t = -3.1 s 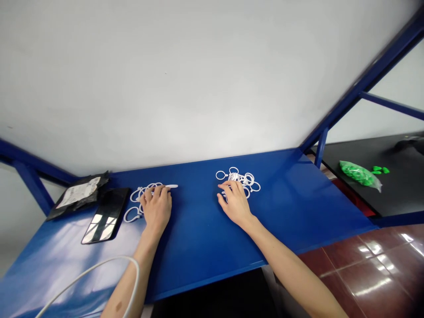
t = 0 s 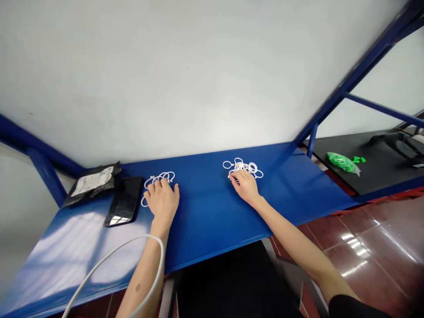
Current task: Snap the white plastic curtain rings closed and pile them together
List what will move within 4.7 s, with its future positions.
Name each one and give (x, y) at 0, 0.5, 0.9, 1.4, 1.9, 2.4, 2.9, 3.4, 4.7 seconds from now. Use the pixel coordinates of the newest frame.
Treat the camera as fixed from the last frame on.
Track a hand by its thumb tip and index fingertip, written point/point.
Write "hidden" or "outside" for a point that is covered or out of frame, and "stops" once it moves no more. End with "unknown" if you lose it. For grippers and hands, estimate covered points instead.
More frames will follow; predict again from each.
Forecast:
white plastic curtain ring: (181, 193) (199, 194) (214, 195) (215, 196) (214, 199) (236, 178) hidden hidden hidden
white plastic curtain ring: hidden (170, 175) (170, 175) (170, 175) (170, 175) (170, 175) (181, 179) (195, 180) (214, 198)
white plastic curtain ring: hidden (164, 177) (164, 177) (164, 177) (164, 177) (171, 179) (178, 182) (195, 183) (208, 205)
left hand: (175, 184)/(167, 181) (211, 194)/(213, 195) (215, 194)/(213, 192) (213, 195)/(214, 195) (211, 200)/(214, 205) (183, 183)/(180, 176) (182, 182)/(181, 184) (190, 181)/(190, 185) (209, 199)/(215, 198)
right hand: (231, 176)/(229, 177) (218, 193)/(214, 188) (216, 194)/(214, 194) (216, 193)/(214, 194) (217, 199)/(213, 203) (232, 177)/(230, 178) (230, 180)/(227, 181) (221, 189)/(218, 188) (215, 197)/(216, 196)

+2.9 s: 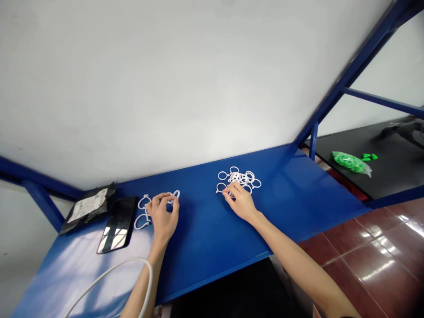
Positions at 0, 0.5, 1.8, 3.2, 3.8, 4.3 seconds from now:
white plastic curtain ring: (175, 196) (187, 197) (209, 214) (208, 211) (209, 215) (230, 192)
white plastic curtain ring: (170, 200) (186, 201) (202, 223) (185, 210) stops
left hand: (175, 198)/(175, 200) (182, 199)/(183, 202) (205, 215)/(211, 213) (206, 211)/(207, 209) (205, 213)/(209, 219) (188, 204)/(188, 199)
right hand: (225, 192)/(223, 193) (216, 203)/(213, 202) (211, 213)/(212, 211) (211, 209)/(210, 209) (212, 213)/(210, 217) (227, 189)/(225, 189)

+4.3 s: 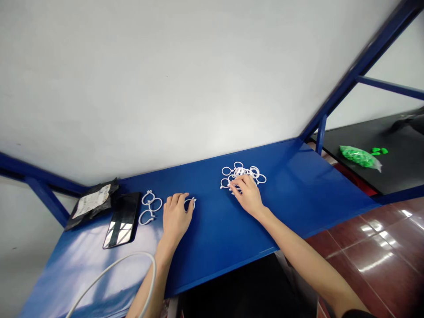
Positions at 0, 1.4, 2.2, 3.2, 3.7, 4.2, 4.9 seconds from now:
white plastic curtain ring: (189, 205) (213, 207) (221, 192) hidden hidden hidden hidden
white plastic curtain ring: (156, 204) (156, 204) (156, 204) (215, 203) (215, 207) (213, 211) (215, 203)
left hand: (193, 199)/(192, 195) (211, 207)/(212, 208) (192, 198)/(192, 194) (215, 212)/(219, 210) (212, 207)/(214, 206) (208, 211)/(213, 217) (212, 206)/(214, 203)
right hand: (231, 185)/(230, 185) (214, 207)/(213, 206) (220, 196)/(220, 195) (217, 201)/(217, 202) (216, 206)/(213, 207) (214, 211)/(215, 214) (216, 203)/(217, 202)

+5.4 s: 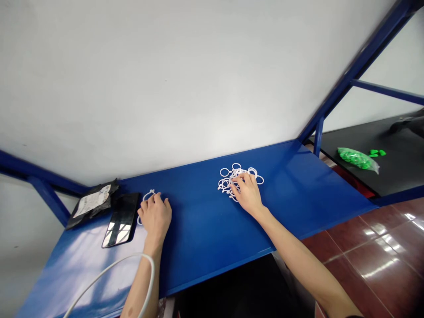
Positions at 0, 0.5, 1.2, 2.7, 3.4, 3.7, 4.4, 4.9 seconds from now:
white plastic curtain ring: (149, 198) (211, 208) (211, 211) hidden hidden hidden hidden hidden
white plastic curtain ring: (142, 218) (142, 218) (142, 218) (215, 204) (214, 209) (215, 210) (228, 187) hidden
left hand: (164, 199)/(159, 194) (210, 210)/(212, 207) (208, 209)/(210, 214) (212, 203)/(210, 200) (212, 208)/(213, 209) (213, 209)/(215, 211) (207, 206)/(207, 197) (207, 207)/(207, 198)
right hand: (231, 183)/(232, 180) (211, 208)/(209, 204) (213, 209)/(212, 213) (214, 205)/(210, 204) (215, 206)/(213, 211) (216, 208)/(214, 212) (226, 190)/(222, 187) (213, 212)/(212, 210)

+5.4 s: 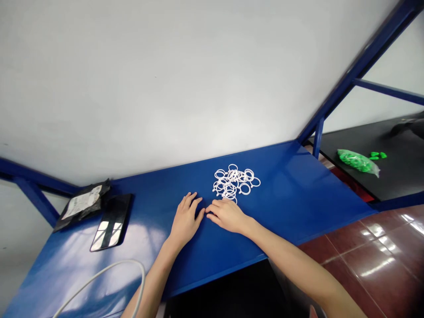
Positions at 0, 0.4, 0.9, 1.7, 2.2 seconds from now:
white plastic curtain ring: (231, 201) (231, 201) (229, 197) (213, 215) (211, 214)
left hand: (202, 208)/(202, 199) (203, 208)/(203, 199) (203, 209)/(203, 200) (214, 217)/(211, 222) (212, 215)/(206, 224)
right hand: (208, 215)/(207, 212) (231, 185)/(227, 186) (222, 198)/(228, 201) (211, 210)/(215, 218) (212, 206)/(211, 216)

